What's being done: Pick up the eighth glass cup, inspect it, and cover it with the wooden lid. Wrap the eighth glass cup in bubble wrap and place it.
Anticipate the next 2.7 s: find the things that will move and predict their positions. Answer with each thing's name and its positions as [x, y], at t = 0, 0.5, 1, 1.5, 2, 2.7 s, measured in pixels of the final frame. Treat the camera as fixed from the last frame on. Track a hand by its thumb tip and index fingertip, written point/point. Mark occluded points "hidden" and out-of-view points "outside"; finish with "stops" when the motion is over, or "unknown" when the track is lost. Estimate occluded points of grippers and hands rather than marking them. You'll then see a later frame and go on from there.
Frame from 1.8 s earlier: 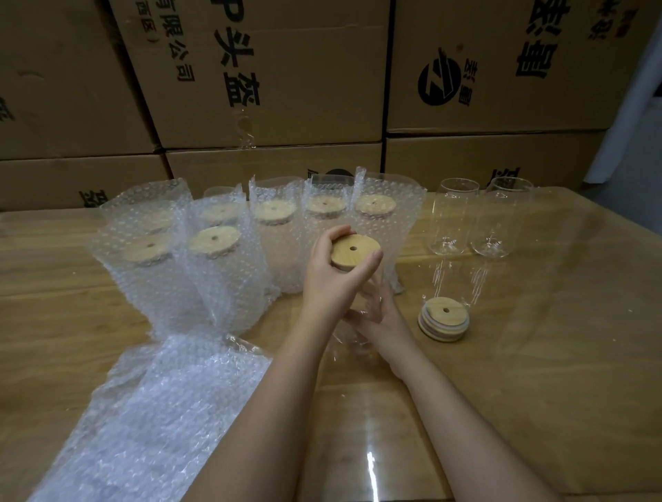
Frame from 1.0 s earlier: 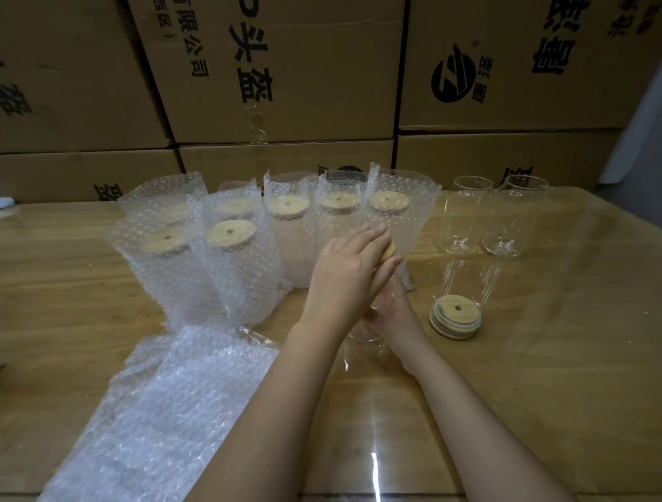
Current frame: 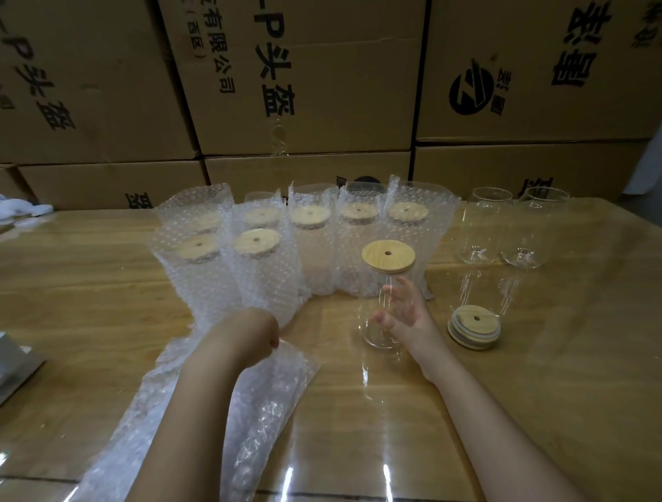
bubble wrap bag: [248, 409] [304, 372] [353, 273] [382, 253] [377, 239] [361, 263]
left hand: [265, 335]/[278, 334] [327, 285]/[333, 285] [341, 219]/[353, 215] [379, 228]/[380, 202] [366, 228]/[365, 234] [341, 235]/[340, 248]
right hand: [373, 319]/[389, 277] [384, 302]/[391, 277] [440, 213]/[428, 210] [374, 205]/[371, 225] [392, 217]/[393, 213] [366, 226]/[367, 234]

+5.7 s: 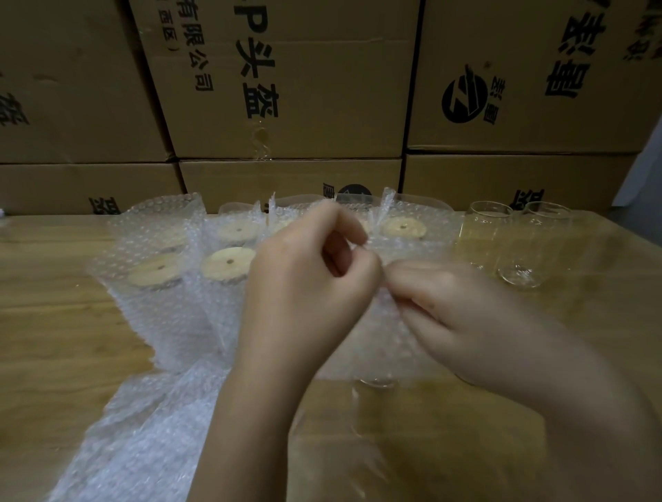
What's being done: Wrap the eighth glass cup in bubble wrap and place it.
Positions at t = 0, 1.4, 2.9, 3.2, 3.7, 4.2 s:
clear glass cup: [376, 367] [495, 239] [402, 287] [381, 319] [368, 339] [375, 353]
round wooden lid: hidden [565, 200] [423, 222] [393, 260] [372, 284] [378, 296]
bubble wrap bag: [372, 326] [359, 304] [380, 316] [377, 334] [365, 344] [374, 358]
left hand: [361, 256]/[372, 252] [321, 240]/[326, 244] [360, 238]/[364, 243] [354, 250]/[358, 257] [345, 253]/[349, 259] [420, 308]/[404, 291]
right hand: [374, 299]/[374, 332] [529, 220]/[574, 187] [374, 263]/[423, 219] [358, 294]/[383, 247] [346, 307]/[356, 265] [386, 261]/[374, 255]

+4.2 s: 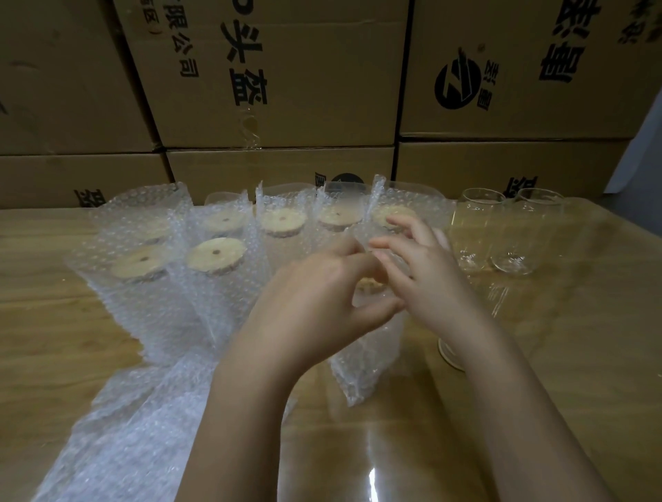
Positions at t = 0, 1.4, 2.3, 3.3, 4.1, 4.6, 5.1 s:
clear glass cup: [364, 342] [364, 337] [352, 307] [323, 302] [304, 299] [288, 295] [288, 295]
round wooden lid: [367, 285] [368, 284] [354, 257] [320, 252] [298, 246] [282, 249] [282, 249]
bubble wrap bag: [364, 347] [363, 328] [349, 296] [325, 291] [311, 290] [296, 287] [296, 287]
left hand: [408, 295]/[392, 279] [326, 270]/[323, 264] [287, 235]/[279, 220] [353, 293]/[314, 231] [310, 275]/[278, 238] [363, 292]/[345, 314] [324, 336]/[306, 348]
right hand: [375, 249]/[364, 244] [419, 269]/[405, 272] [409, 247]/[414, 227] [341, 322]/[337, 282] [313, 318]/[329, 287] [322, 327]/[316, 324] [313, 331]/[314, 309]

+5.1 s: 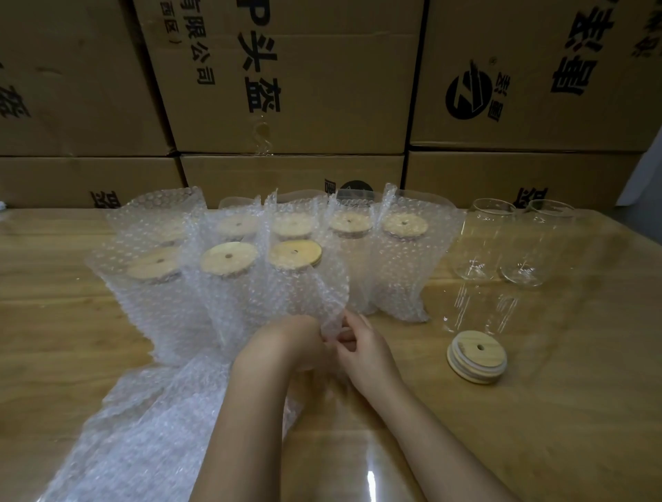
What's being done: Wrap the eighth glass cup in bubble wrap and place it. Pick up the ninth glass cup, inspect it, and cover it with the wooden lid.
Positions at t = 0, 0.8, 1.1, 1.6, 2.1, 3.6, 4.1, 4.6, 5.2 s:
clear glass cup: [483, 239] [483, 239] [483, 239] [483, 239] [521, 246] [376, 345] [385, 346] [378, 343] [382, 346]
left hand: [332, 342]/[314, 353] [344, 343]/[353, 342] [367, 347]/[381, 350] [353, 345]/[368, 346] [351, 341]/[365, 341] [335, 327]/[327, 301] [331, 329]/[332, 304] [304, 326]/[315, 307] [310, 318]/[318, 302]
right hand: [321, 337]/[322, 315] [352, 338]/[330, 324] [424, 289]/[413, 296] [483, 236]/[491, 203] [531, 253]/[525, 253] [433, 315]/[422, 296] [440, 327]/[430, 290] [426, 338]/[431, 288] [442, 341]/[409, 334]

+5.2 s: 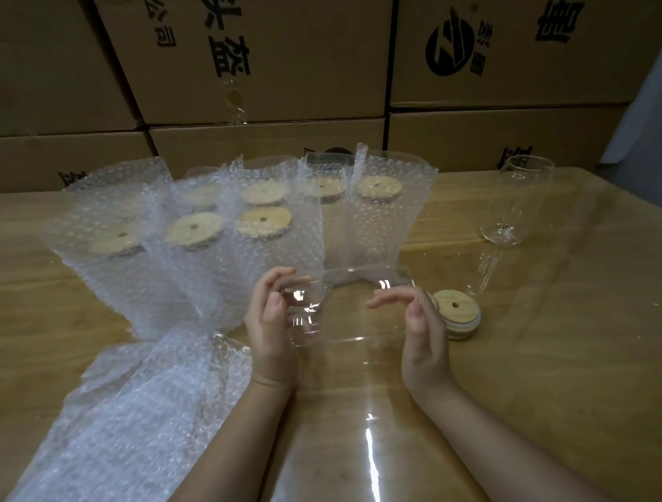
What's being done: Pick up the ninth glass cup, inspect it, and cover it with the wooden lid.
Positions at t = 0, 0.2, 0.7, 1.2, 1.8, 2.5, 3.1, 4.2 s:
clear glass cup: [350, 306] [356, 306] [344, 297] [350, 308] [350, 298] [377, 292] [351, 307] [350, 309]
left hand: [279, 284]/[289, 269] [290, 284]/[301, 269] [274, 290]/[278, 267] [284, 288]/[293, 269] [280, 287]/[285, 270] [309, 289]/[329, 276] [362, 305]/[349, 256] [338, 282]/[342, 267]
right hand: [411, 299]/[379, 295] [407, 292]/[395, 274] [411, 291]/[391, 310] [415, 279]/[376, 272] [409, 293]/[393, 298] [351, 321]/[374, 270] [361, 321]/[366, 267] [354, 318]/[354, 270]

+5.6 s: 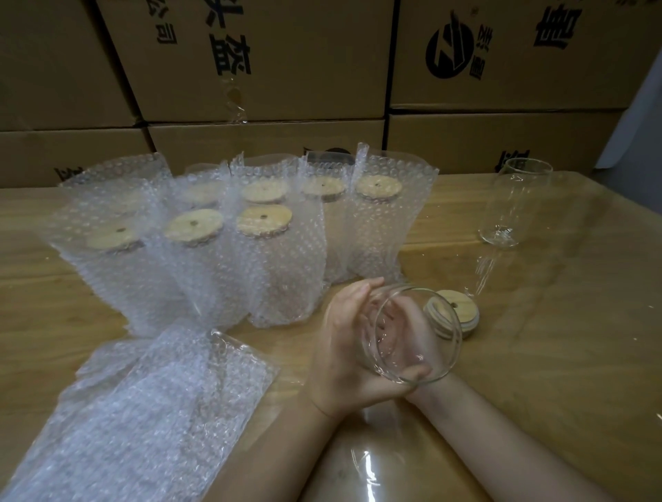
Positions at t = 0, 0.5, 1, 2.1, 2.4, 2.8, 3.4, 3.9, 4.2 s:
round wooden lid: [454, 307] [454, 307] [454, 307] [445, 275] [433, 252] [365, 255] stops

